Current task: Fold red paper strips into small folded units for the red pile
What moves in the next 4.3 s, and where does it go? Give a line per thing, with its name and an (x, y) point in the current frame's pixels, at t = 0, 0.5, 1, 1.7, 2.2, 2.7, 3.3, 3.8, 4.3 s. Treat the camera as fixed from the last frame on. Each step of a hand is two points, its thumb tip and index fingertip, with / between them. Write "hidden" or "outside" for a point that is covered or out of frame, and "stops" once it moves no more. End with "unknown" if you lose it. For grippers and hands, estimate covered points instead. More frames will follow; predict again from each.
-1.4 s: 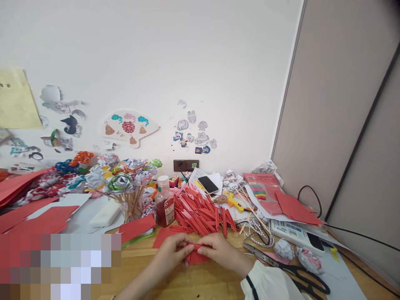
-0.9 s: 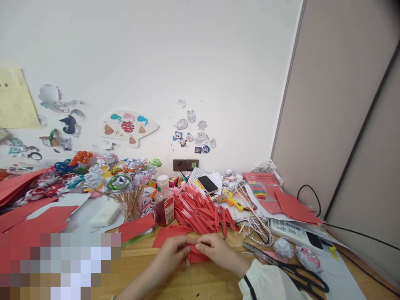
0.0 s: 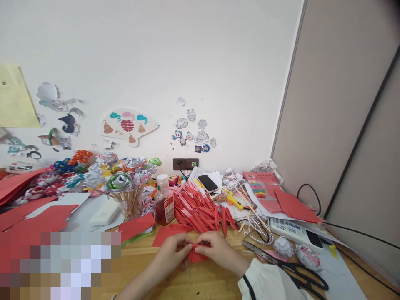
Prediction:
red paper strip folded into a narrow unit: (196, 253) (196, 254) (197, 255) (194, 254) (189, 248) (190, 227) (194, 233) (193, 234) (194, 239)
left hand: (196, 244)/(193, 251) (197, 245)/(192, 250) (197, 245)/(190, 254) (195, 247)/(188, 258) (192, 239)/(191, 250) (190, 231)/(185, 233) (190, 232)/(188, 231) (188, 229)/(186, 233) (194, 236)/(191, 237)
right hand: (196, 249)/(194, 251) (197, 247)/(194, 251) (198, 247)/(197, 251) (202, 239)/(203, 248) (200, 236)/(199, 247) (199, 239)/(200, 225) (199, 233)/(198, 233) (203, 231)/(199, 232) (199, 239)/(193, 239)

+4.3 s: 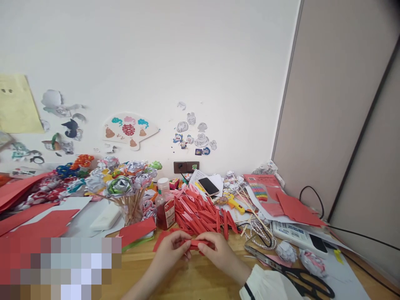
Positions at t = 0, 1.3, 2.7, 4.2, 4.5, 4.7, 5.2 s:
left hand: (195, 241)/(192, 242) (195, 242)/(189, 249) (193, 246)/(189, 244) (189, 232)/(186, 244) (187, 231)/(185, 243) (193, 236)/(192, 253) (185, 229)/(193, 233)
right hand: (200, 244)/(194, 244) (204, 241)/(204, 253) (200, 249)/(195, 241) (198, 242)/(204, 253) (199, 243)/(201, 255) stops

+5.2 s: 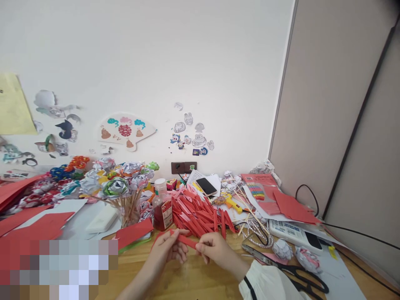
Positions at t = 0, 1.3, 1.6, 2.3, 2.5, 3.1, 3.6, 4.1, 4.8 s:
red paper strip folded into a narrow unit: (188, 242) (207, 236) (205, 235) hidden hidden hidden hidden hidden hidden
red paper strip with folded corners: (160, 238) hidden hidden hidden (183, 251) (190, 254) (189, 257) (192, 252) (193, 251)
right hand: (196, 245)/(198, 257) (207, 229)/(210, 240) (208, 230)/(209, 240) (205, 235)/(207, 245) (197, 244)/(199, 255) (195, 241)/(198, 258) (197, 238)/(198, 243) (198, 236)/(197, 241) (200, 233)/(202, 241)

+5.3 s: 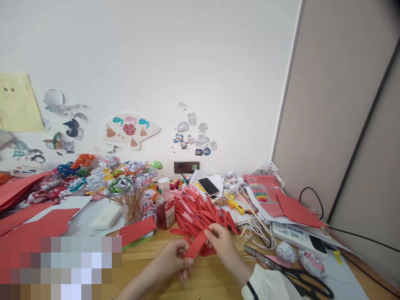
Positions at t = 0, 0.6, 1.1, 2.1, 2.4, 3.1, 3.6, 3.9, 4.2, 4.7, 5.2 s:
red paper strip with folded corners: (196, 246) (198, 243) (197, 240) (194, 244) (194, 243) (194, 249) (194, 250) (195, 252) (192, 254) stops
left hand: (198, 260)/(188, 259) (199, 254)/(190, 261) (199, 249)/(192, 257) (201, 252)/(204, 256) (197, 245)/(200, 240) (197, 247)/(197, 249) (194, 246)/(193, 253) (194, 251)/(198, 252) (194, 249)/(199, 249) (197, 249)/(198, 254) (198, 249)/(198, 254)
right hand: (204, 230)/(207, 239) (198, 241)/(201, 253) (204, 232)/(205, 244) (203, 233)/(198, 239) (204, 232)/(198, 240) (201, 234)/(198, 242) (201, 240)/(203, 248) (207, 245)/(210, 252) (199, 241)/(202, 254) (197, 244)/(204, 250) (196, 248)/(200, 253)

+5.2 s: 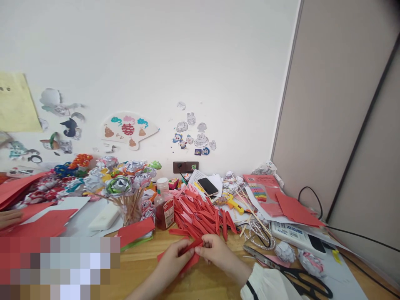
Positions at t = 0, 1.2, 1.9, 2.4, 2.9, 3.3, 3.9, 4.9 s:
red paper strip with folded corners: (191, 256) (188, 258) (196, 267) (196, 272) (197, 272) (198, 275) (202, 278) (194, 247)
left hand: (197, 249)/(198, 254) (197, 247)/(196, 254) (195, 239)/(194, 255) (197, 250)/(194, 258) (196, 246)/(191, 259) (198, 255)/(190, 262) (202, 258)/(192, 263) (190, 234)/(182, 244)
right hand: (195, 248)/(199, 254) (198, 239)/(203, 259) (204, 252)/(209, 256) (204, 256)/(210, 259) (204, 259)/(211, 259) (202, 260)/(210, 261) (203, 259)/(209, 261) (199, 243)/(203, 252)

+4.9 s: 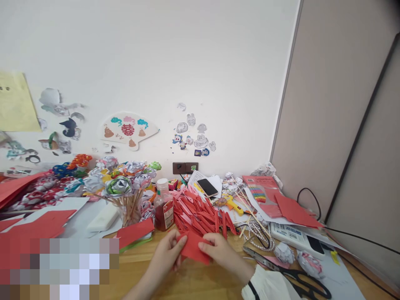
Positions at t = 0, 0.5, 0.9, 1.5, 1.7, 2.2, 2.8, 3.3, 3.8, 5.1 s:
red paper strip with folded corners: (194, 247) (195, 270) (189, 255) (190, 259) (190, 260) (191, 262) (194, 267) (195, 272) (196, 271) (200, 273)
left hand: (190, 235)/(182, 245) (201, 259)/(190, 273) (194, 242)/(193, 251) (197, 246)/(196, 252) (197, 247)/(197, 253) (197, 247)/(199, 249) (196, 244)/(190, 254) (198, 249)/(193, 257) (191, 237)/(193, 250) (195, 249)/(190, 255)
right hand: (199, 244)/(203, 253) (198, 245)/(201, 249) (202, 238)/(196, 237) (196, 246)/(200, 257) (196, 248)/(202, 259) (199, 239)/(202, 258) (197, 244)/(206, 255) (199, 253)/(206, 261) (197, 247)/(203, 259) unknown

